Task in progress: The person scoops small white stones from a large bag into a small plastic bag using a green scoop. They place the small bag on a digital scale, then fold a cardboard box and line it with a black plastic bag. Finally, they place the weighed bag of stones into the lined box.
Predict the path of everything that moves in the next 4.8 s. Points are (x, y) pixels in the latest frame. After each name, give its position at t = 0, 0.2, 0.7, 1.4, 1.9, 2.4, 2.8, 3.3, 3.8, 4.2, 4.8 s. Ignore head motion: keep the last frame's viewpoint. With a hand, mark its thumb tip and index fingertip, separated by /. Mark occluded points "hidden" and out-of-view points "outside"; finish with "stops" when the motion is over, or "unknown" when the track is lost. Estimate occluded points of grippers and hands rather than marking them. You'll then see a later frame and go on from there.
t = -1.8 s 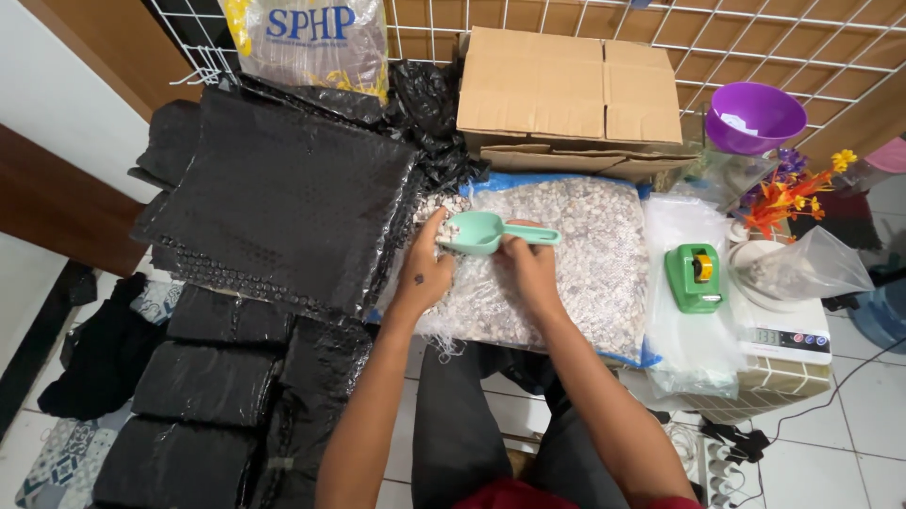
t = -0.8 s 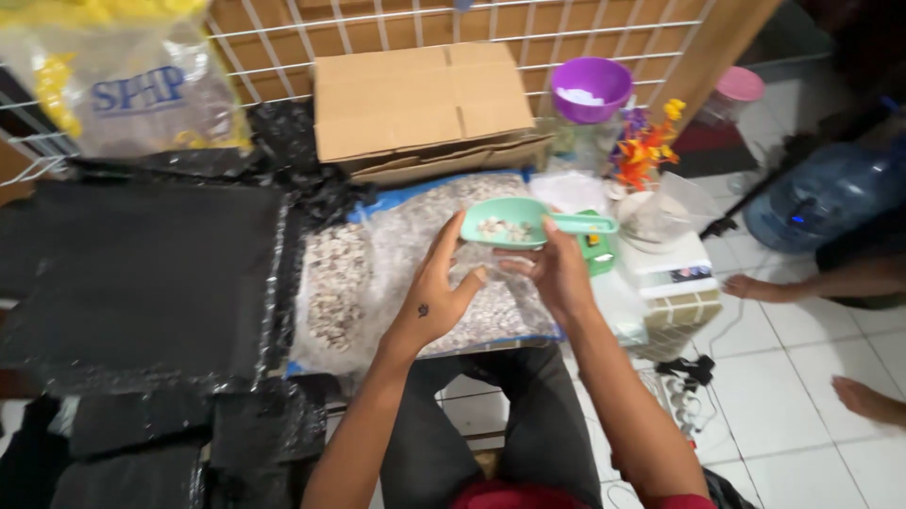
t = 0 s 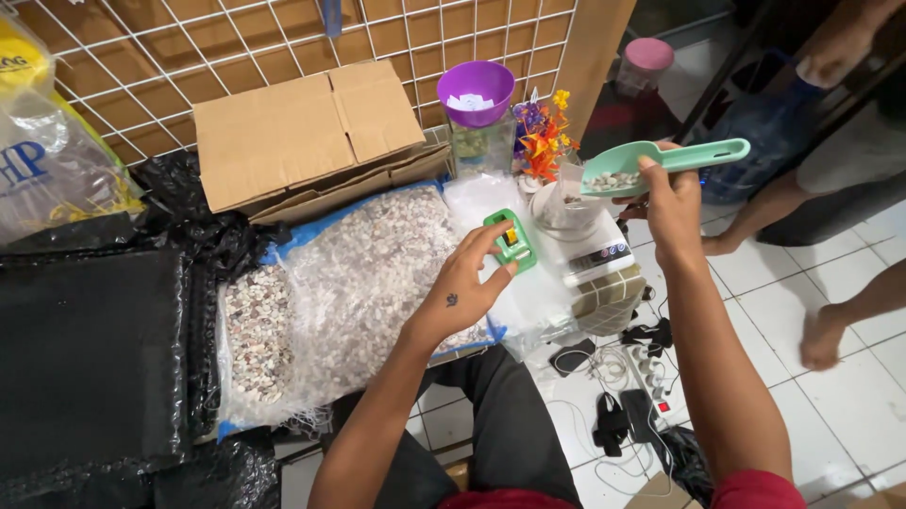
mint green plastic scoop: (644, 164) (644, 163) (639, 152) (649, 154) (646, 153) (641, 154) (625, 168) (601, 176) (355, 296) (233, 330) (243, 328)
left hand: (511, 268)/(513, 223) (514, 270)/(517, 227) (516, 275)/(519, 234) (516, 277)/(520, 238) (515, 280)/(519, 244) (510, 284)/(516, 251) (501, 286)/(510, 257) (467, 290)/(474, 262) (326, 337)/(325, 308) (252, 375)/(241, 354) (295, 374)/(275, 355)
right hand: (647, 159)/(655, 145) (644, 156)/(651, 141) (634, 147)/(644, 133) (658, 148)/(661, 136) (641, 154)/(651, 132) (633, 160)/(645, 130) (612, 181)/(609, 141) (597, 177)/(608, 143) (366, 322)/(338, 274) (282, 357)/(212, 339) (347, 203)/(336, 184)

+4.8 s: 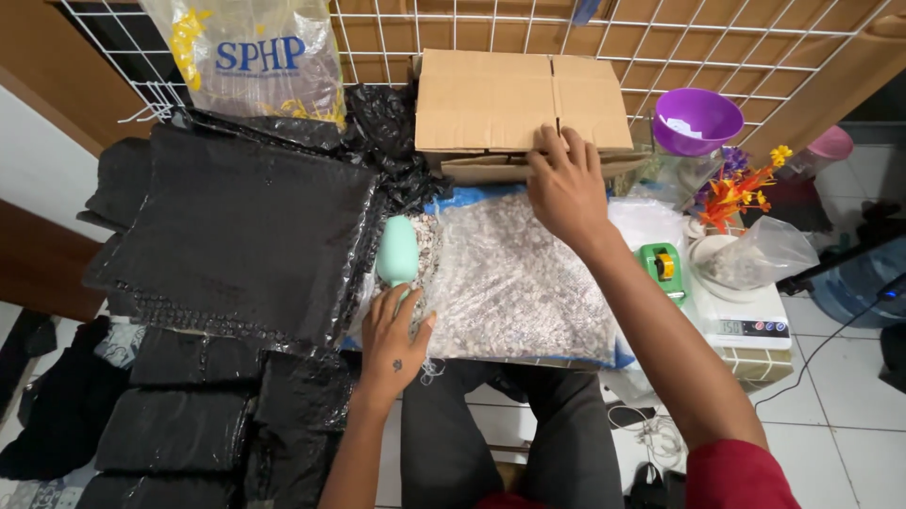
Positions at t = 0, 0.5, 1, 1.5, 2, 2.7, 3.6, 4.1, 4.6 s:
small brown cardboard box: (521, 103) (530, 54) (575, 192) (570, 310) (569, 315) (561, 288) (575, 276) (578, 277) (569, 281)
left hand: (431, 318)/(420, 294) (439, 316)/(434, 289) (482, 317)/(486, 284) (559, 275)/(508, 225) (555, 279)/(508, 220) (506, 277)/(499, 215) (558, 233)/(554, 201) (575, 210)/(559, 204) (571, 197)/(569, 193)
right hand: (534, 182)/(534, 161) (587, 128)/(583, 76) (654, 272)/(638, 228) (584, 336)/(562, 301) (575, 324)/(565, 285) (615, 303)/(601, 285) (622, 327)/(620, 263) (627, 332)/(628, 264) (586, 336)/(575, 307)

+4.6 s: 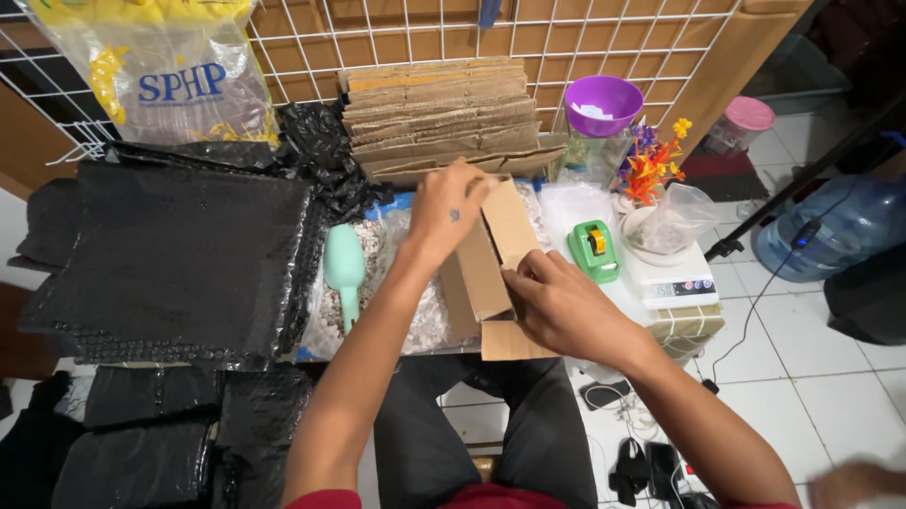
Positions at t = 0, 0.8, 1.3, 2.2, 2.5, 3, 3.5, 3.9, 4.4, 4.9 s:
small brown cardboard box: (498, 263) (499, 257) (488, 248) (487, 249) (501, 224) (500, 249) (493, 259) (490, 259) (486, 258) (489, 273)
left hand: (490, 184)/(490, 182) (504, 349)/(503, 292) (489, 284)/(481, 284) (489, 269)/(445, 229) (492, 282)/(449, 223) (434, 259)/(444, 236) (470, 263)/(453, 242) (435, 274)/(416, 254) (494, 293)/(449, 245) (516, 390)/(496, 331)
right hand: (518, 312)/(505, 287) (521, 281)/(522, 263) (524, 269)/(527, 256) (503, 278)/(529, 220) (516, 290)/(558, 215) (564, 251)/(548, 248) (508, 258)/(538, 225) (556, 259)/(563, 229) (517, 269)/(525, 224) (495, 246)/(499, 194)

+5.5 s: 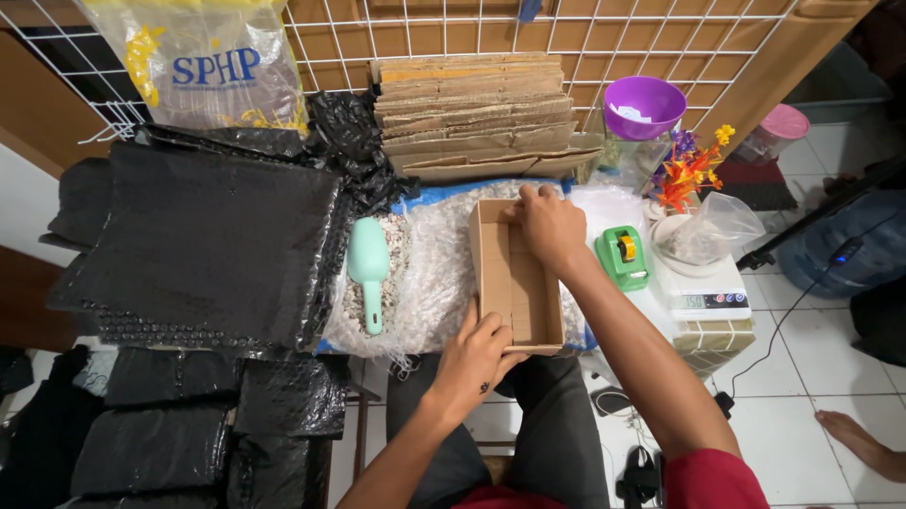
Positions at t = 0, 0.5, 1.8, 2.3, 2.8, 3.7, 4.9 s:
small brown cardboard box: (517, 276) (516, 270) (503, 277) (517, 271) (519, 277) (511, 273) (508, 259)
thin black plastic bag: (344, 129) (344, 129) (344, 129) (344, 129) (344, 129) (344, 129) (365, 100)
left hand: (524, 357)/(501, 347) (526, 353)/(503, 348) (488, 317)/(461, 280) (504, 322)/(475, 278) (475, 307)/(446, 265) (335, 285)/(285, 243) (349, 82)/(335, 47)
right hand: (518, 212)/(528, 205) (519, 199)/(528, 197) (541, 224)/(557, 193) (535, 252)/(548, 222) (565, 228)/(573, 204) (547, 246)/(561, 221) (601, 250)/(603, 227)

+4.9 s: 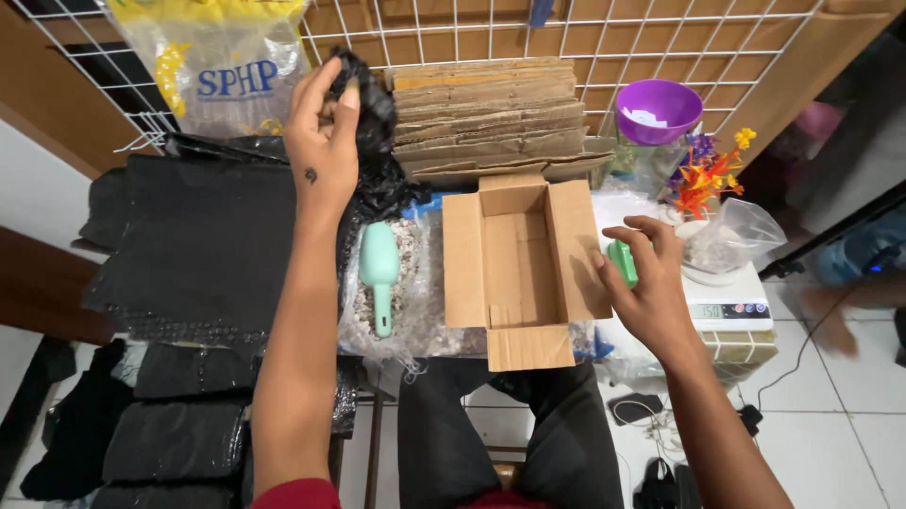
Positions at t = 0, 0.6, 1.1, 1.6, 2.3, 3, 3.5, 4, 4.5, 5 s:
thin black plastic bag: (364, 113) (522, 263) (545, 269) (518, 291) (506, 290) (463, 355) (519, 347) (499, 355) (529, 319) (515, 286)
left hand: (349, 96)/(337, 61) (484, 319)/(526, 222) (455, 316)/(446, 291) (387, 266)/(388, 283) (352, 263)/(371, 256) (377, 313)/(383, 317) (396, 295)/(393, 309) (364, 303)/(370, 320) (418, 255)/(411, 281) (412, 214)/(409, 197)
right hand: (603, 259)/(606, 236) (547, 262)/(540, 235) (612, 230)/(601, 222) (644, 242)/(645, 238) (661, 276)/(647, 281) (553, 317)/(548, 308) (648, 280)/(639, 287) (635, 263)/(620, 261) (685, 229)/(689, 232) (594, 368)/(606, 290)

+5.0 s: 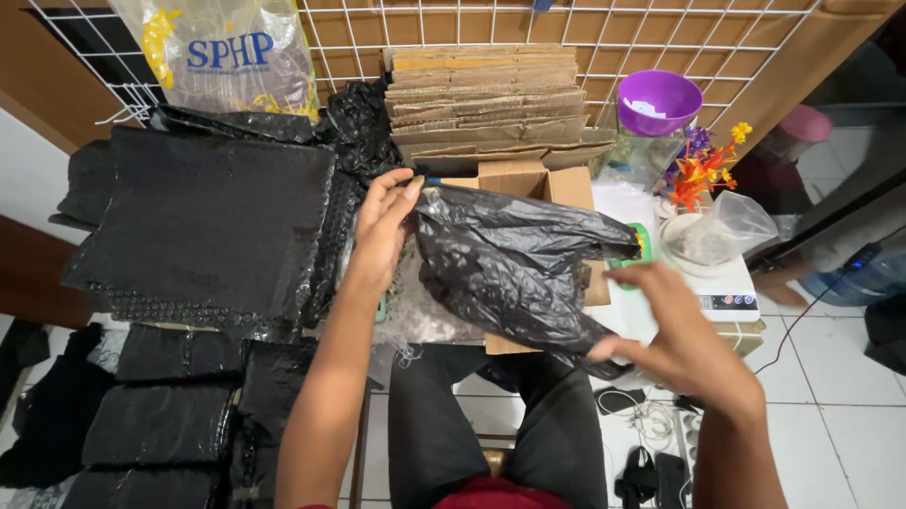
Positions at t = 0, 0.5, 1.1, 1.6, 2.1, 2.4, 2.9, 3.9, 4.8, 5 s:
thin black plastic bag: (517, 269) (520, 266) (513, 250) (527, 235) (535, 233) (537, 225) (545, 233) (526, 252) (541, 247) (548, 239)
left hand: (415, 193)/(412, 176) (459, 277)/(442, 239) (413, 252)/(423, 240) (410, 257)/(418, 237) (424, 254)/(426, 236) (422, 250)/(432, 234) (427, 250)/(427, 251) (466, 272)/(471, 269) (468, 278)/(467, 264) (493, 289)/(479, 274)
right hand: (596, 349)/(609, 273) (592, 330)/(588, 313) (622, 292)/(625, 285) (635, 275)/(628, 259) (655, 257)/(659, 242) (668, 261)/(683, 259) (672, 257)/(671, 260) (447, 170)/(454, 169) (487, 160)/(500, 140) (525, 226)/(529, 202)

